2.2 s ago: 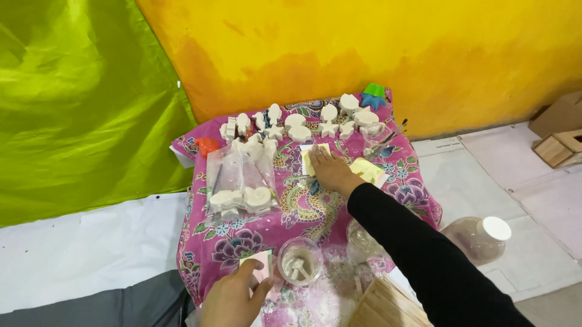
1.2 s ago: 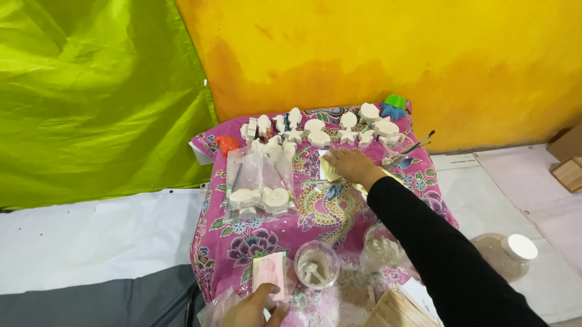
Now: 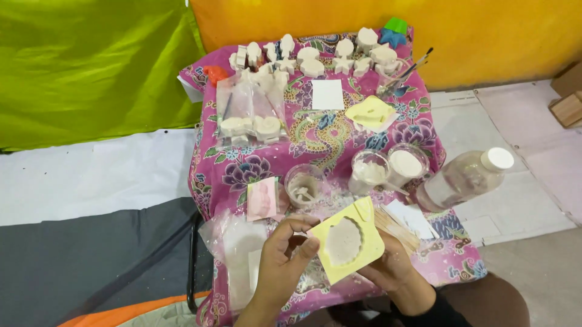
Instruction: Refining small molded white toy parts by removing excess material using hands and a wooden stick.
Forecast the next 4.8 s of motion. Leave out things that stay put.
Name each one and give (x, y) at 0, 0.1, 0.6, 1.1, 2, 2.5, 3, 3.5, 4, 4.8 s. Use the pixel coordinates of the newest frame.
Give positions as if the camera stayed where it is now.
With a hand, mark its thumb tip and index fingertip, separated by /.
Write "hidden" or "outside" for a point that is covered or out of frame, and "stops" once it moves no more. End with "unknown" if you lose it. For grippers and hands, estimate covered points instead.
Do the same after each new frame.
yellow silicone shell mold: (346, 240) (345, 247) (342, 259) (343, 245) (342, 246) (342, 247) (326, 237) (325, 242) (324, 248) (304, 244)
white molded shell piece: (344, 241) (342, 248) (339, 258) (341, 242) (342, 243) (339, 242) (331, 239) (334, 244) (338, 243) (336, 231)
left hand: (319, 242)/(315, 234) (317, 248)/(316, 251) (321, 248)/(323, 248) (322, 244)/(322, 243) (318, 238)/(316, 248) (313, 235)/(311, 246) (312, 240)/(309, 247) (313, 243)/(310, 249) (311, 233)/(312, 242) (277, 234)/(290, 225)
right hand: (367, 237)/(351, 228) (365, 247)/(348, 236) (357, 252)/(355, 251) (366, 241)/(360, 243) (368, 238)/(366, 248) (368, 240)/(365, 246) (328, 263)/(339, 222) (333, 266)/(337, 225) (335, 264)/(349, 219) (337, 249)/(336, 215)

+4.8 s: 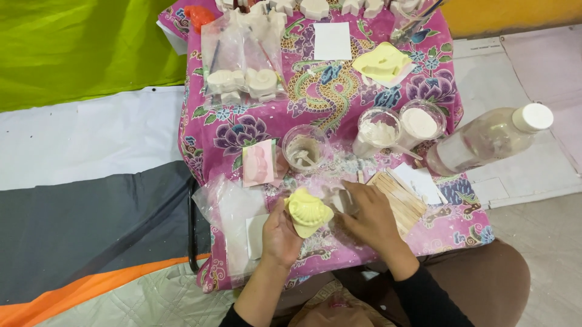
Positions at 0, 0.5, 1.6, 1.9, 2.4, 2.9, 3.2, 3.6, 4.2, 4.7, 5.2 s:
yellow silicone shell mold: (307, 212) (293, 212) (327, 227) (327, 220) (315, 209) (245, 167) (229, 131) (258, 141) (255, 154) stops
white molded shell piece: (342, 200) (333, 193) (377, 200) (377, 200) (377, 200) (377, 200) (377, 200) (377, 200) (380, 201) (375, 204) (336, 210)
left hand: (279, 201)/(293, 192) (283, 212)/(278, 195) (320, 228)/(318, 214) (317, 219)/(306, 199) (315, 222)/(308, 210) (234, 173)/(224, 163) (220, 141)/(214, 133) (253, 161)/(247, 149) (250, 175)/(241, 164) (344, 211)/(343, 196) (323, 192)/(348, 195)
right hand: (342, 217)/(343, 182) (328, 209)/(331, 175) (341, 236)/(338, 220) (339, 217)/(345, 209) (327, 225)/(336, 210) (335, 229)/(336, 218) (337, 234)/(338, 223) (345, 236)/(344, 225) (379, 215)/(391, 192) (369, 227)/(378, 187) (372, 185)/(380, 180)

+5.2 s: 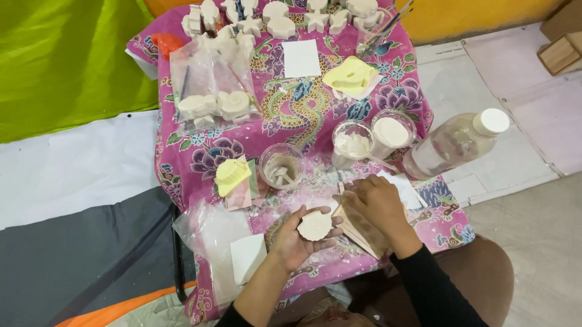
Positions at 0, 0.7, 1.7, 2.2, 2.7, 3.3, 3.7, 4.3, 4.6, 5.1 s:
white molded shell piece: (315, 225) (309, 223) (302, 215) (310, 209) (315, 209) (316, 211) (315, 210) (315, 216) (314, 215) (310, 212)
flat wooden stick: (341, 189) hidden (310, 224) (345, 226) (330, 207) (326, 207) (323, 213) (325, 205) (326, 204) (314, 224)
left hand: (301, 207)/(327, 207) (296, 203)/(320, 207) (286, 200)/(309, 196) (294, 197)/(315, 190) (300, 198)/(318, 191) (298, 197)/(319, 192) (291, 196)/(320, 192) (295, 198)/(321, 197) (292, 197)/(324, 194) (285, 195)/(316, 195)
right hand: (350, 195)/(357, 190) (355, 183)/(364, 182) (332, 246)/(320, 228) (340, 231)/(339, 214) (336, 230)/(332, 212) (341, 231)/(331, 211) (346, 239)/(329, 215) (345, 229)/(332, 209) (346, 226)/(334, 208) (342, 248)/(320, 227)

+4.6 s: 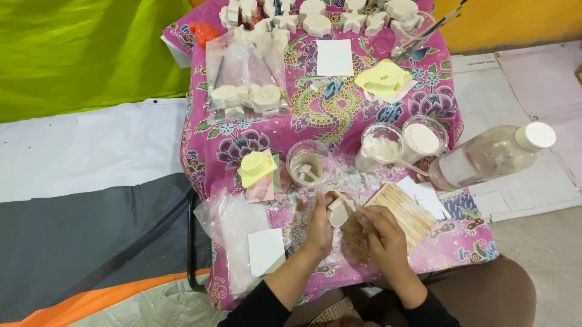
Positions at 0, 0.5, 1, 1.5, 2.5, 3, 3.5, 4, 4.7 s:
white molded shell piece: (339, 213) (335, 210) (336, 211) (332, 207) (329, 205) (332, 207) (335, 210) stops
flat wooden stick: (349, 203) (335, 223) (342, 219) (344, 216) (333, 221) (342, 215) (343, 213) (339, 220) (343, 223)
left hand: (316, 194)/(348, 194) (308, 191)/(340, 194) (308, 192)/(343, 196) (301, 192)/(335, 189) (297, 198)/(330, 187) (300, 197)/(335, 190) (306, 196)/(339, 191) (301, 194)/(342, 197) (295, 199)/(345, 199)
right hand: (368, 227)/(358, 208) (362, 249)/(341, 226) (364, 236)/(346, 218) (358, 241)/(351, 220) (343, 242)/(339, 225) (352, 236)/(348, 220) (350, 234)/(346, 215) (351, 238)/(342, 222) (361, 240)/(349, 222)

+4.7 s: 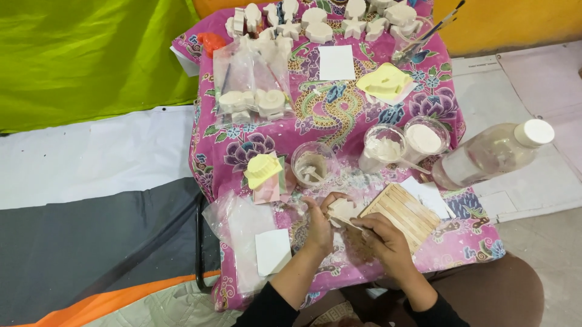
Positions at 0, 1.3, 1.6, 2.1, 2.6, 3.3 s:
flat wooden stick: (348, 223) (341, 217) (346, 215) (350, 211) (344, 217) (376, 203)
left hand: (300, 199)/(350, 199) (299, 195)/(335, 192) (304, 194)/(343, 190) (306, 194)/(346, 193) (305, 193)/(340, 190) (309, 196)/(341, 183)
right hand: (367, 239)/(354, 221) (355, 238)/(347, 219) (357, 233)/(350, 216) (363, 230)/(355, 211) (357, 234)/(350, 218) (390, 228)/(386, 209)

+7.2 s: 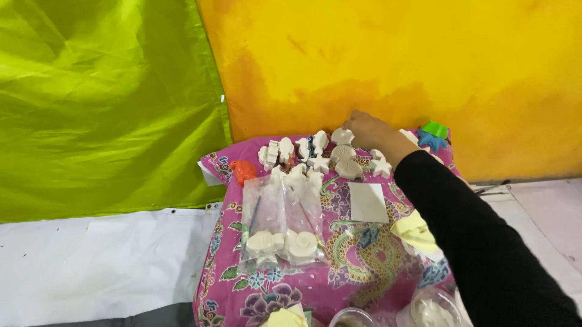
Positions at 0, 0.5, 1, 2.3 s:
white molded shell piece: (343, 136) (353, 158) stops
right hand: (359, 141)/(344, 129) (389, 242)/(402, 230) outside outside

